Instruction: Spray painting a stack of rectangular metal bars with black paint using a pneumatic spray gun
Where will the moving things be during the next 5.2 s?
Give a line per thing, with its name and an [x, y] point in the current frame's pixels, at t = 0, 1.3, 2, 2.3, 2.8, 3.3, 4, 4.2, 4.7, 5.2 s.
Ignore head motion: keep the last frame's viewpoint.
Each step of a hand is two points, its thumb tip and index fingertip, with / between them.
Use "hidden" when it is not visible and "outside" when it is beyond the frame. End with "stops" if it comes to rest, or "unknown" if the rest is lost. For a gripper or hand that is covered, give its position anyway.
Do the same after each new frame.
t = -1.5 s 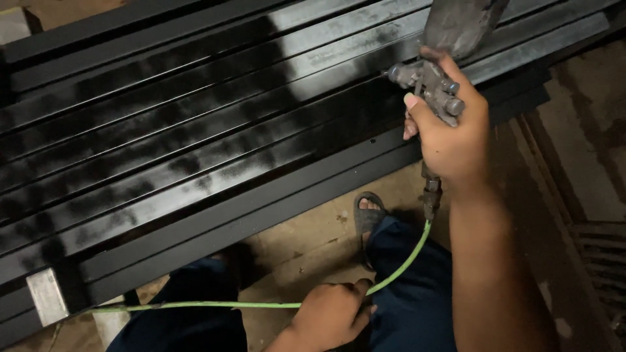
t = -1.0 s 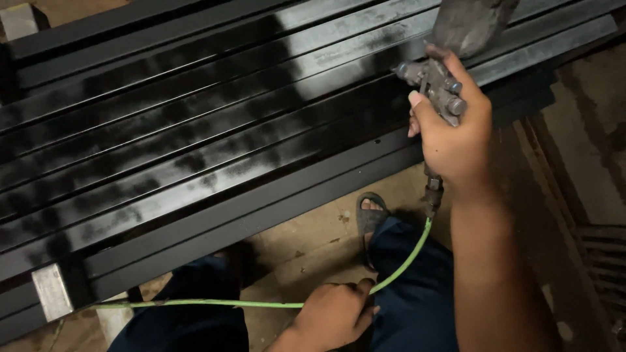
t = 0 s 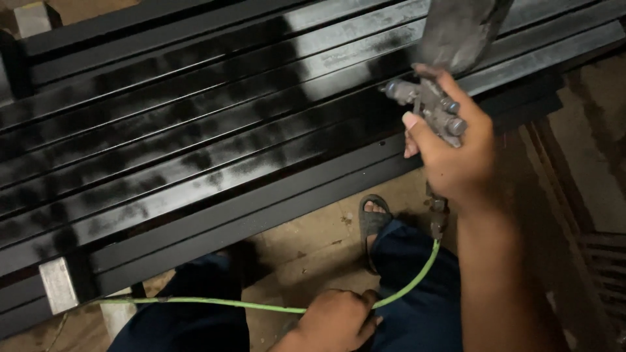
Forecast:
gray pneumatic spray gun: [437, 108] [404, 114] [391, 114] [380, 119] [380, 120] [398, 113] [437, 98] [435, 98] [421, 95] [410, 97]
left hand: [380, 324]/[366, 309] [376, 314]/[355, 319] [373, 313]/[353, 320] [371, 318]/[356, 323] [372, 319]/[356, 325] [372, 316]/[354, 323] [373, 308]/[357, 305] stops
right hand: [410, 119]/[414, 70] [381, 126]/[380, 81] [370, 126]/[367, 81] [358, 131]/[352, 86] [359, 134]/[354, 89] [376, 124]/[374, 79] [412, 107]/[421, 64] [409, 108]/[416, 65] [398, 105]/[402, 63] [388, 107]/[391, 62]

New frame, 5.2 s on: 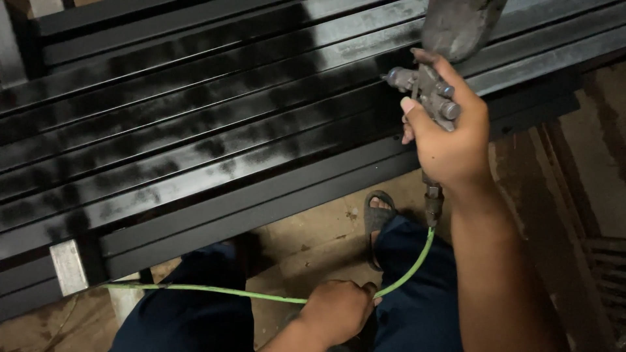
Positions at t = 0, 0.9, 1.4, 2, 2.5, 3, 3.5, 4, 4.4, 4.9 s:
gray pneumatic spray gun: [431, 90] [403, 99] [383, 102] [393, 113] [442, 87] [500, 76] [468, 79] [479, 83] [468, 86] [445, 81]
left hand: [379, 303]/[362, 302] [378, 306]/[363, 308] [376, 313]/[365, 311] [360, 312]/[365, 307] [376, 302]/[361, 293] [377, 300]/[359, 290] [381, 301]/[363, 295] [384, 303]/[367, 297] [384, 307]/[367, 301] [379, 303]/[363, 298]
right hand: [408, 100]/[414, 53] [378, 110]/[378, 65] [359, 115]/[356, 68] [370, 125]/[365, 80] [418, 97]/[431, 54] [471, 83]/[487, 39] [442, 91]/[452, 45] [455, 94]/[465, 50] [444, 98]/[450, 53] [419, 90]/[427, 48]

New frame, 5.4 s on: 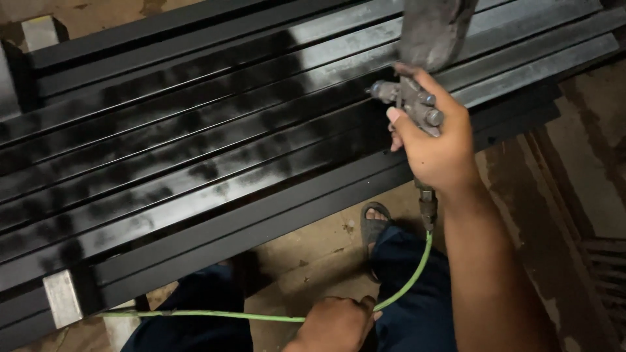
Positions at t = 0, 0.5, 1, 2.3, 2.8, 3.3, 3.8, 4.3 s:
gray pneumatic spray gun: [414, 99] [395, 102] [392, 99] [375, 98] [401, 90] [437, 80] [456, 67] [456, 67]
green air hose: [291, 319] [288, 319] [288, 321] [288, 324] [288, 322] [290, 315] [289, 307] [291, 306]
left hand: [380, 320]/[363, 315] [377, 319]/[360, 314] [374, 319]/[361, 311] [372, 314]/[358, 330] [382, 315]/[367, 325] [386, 320]/[363, 307] [383, 300]/[365, 302] [382, 300]/[372, 285]
right hand: [393, 111]/[395, 69] [374, 113]/[374, 73] [372, 109]/[370, 70] [355, 111]/[357, 68] [380, 101]/[381, 59] [416, 91]/[422, 50] [433, 75]/[441, 36] [434, 80]/[438, 38]

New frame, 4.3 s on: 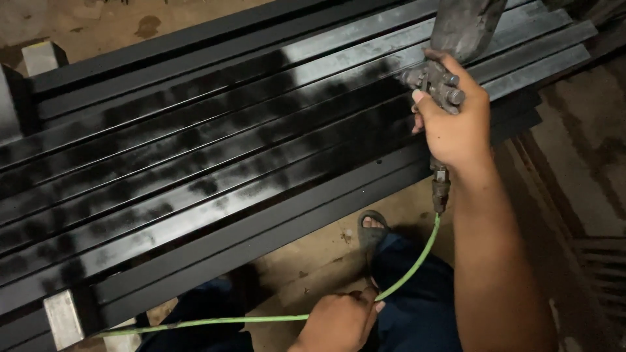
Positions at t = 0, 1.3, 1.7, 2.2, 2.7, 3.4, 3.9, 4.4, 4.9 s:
gray pneumatic spray gun: [439, 81] [432, 68] [425, 66] [405, 76] [396, 79] [355, 88] [361, 83] [441, 71] [427, 75]
left hand: [382, 308]/[372, 294] [389, 315]/[374, 312] [390, 316]/[378, 309] [391, 321]/[374, 328] [391, 324]/[376, 323] [391, 327]/[377, 332] [392, 323]/[369, 327] [386, 320]/[361, 330] [381, 316]/[360, 324]
right hand: [419, 94]/[421, 55] [411, 84]/[406, 49] [407, 83]/[399, 44] [386, 93]/[381, 53] [378, 96]/[365, 62] [342, 107]/[325, 67] [350, 100]/[330, 68] [422, 84]/[420, 41] [409, 87]/[409, 45]

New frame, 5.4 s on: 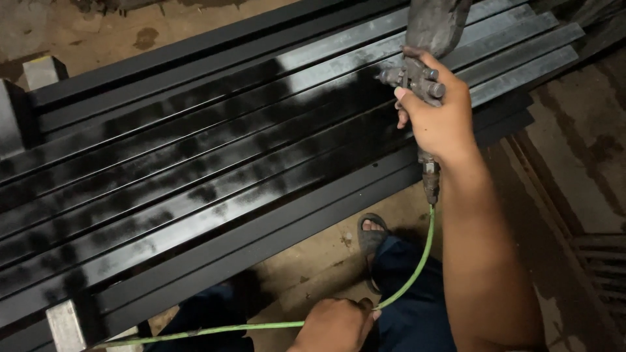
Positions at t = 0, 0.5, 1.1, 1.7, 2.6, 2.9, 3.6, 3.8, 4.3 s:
gray pneumatic spray gun: [419, 78] [406, 85] [404, 84] [392, 89] [385, 92] [382, 92] [375, 97] [367, 97] [379, 92]
left hand: [380, 317]/[361, 325] [380, 319]/[361, 327] [378, 320]/[360, 323] [377, 322]/[361, 328] [377, 323]/[359, 336] [375, 324]/[360, 328] [378, 323]/[356, 338] stops
right hand: [401, 92]/[401, 51] [387, 98]/[388, 60] [384, 97]/[382, 60] [374, 101]/[370, 63] [367, 102]/[364, 64] [365, 103]/[361, 66] [355, 107]/[354, 70] [348, 111]/[343, 72] [360, 105]/[359, 66]

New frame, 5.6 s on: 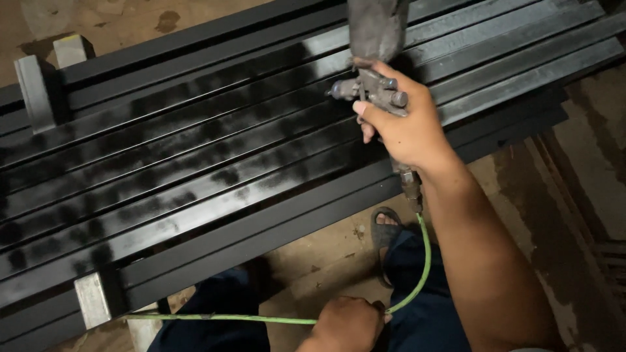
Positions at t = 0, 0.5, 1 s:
gray pneumatic spray gun: [377, 90] [398, 87] [425, 73]
left hand: [388, 322]/[368, 332] [385, 325]/[375, 322] [389, 313]/[372, 319]
right hand: [357, 105]/[352, 63] [383, 99]/[389, 59] [408, 85]/[407, 46]

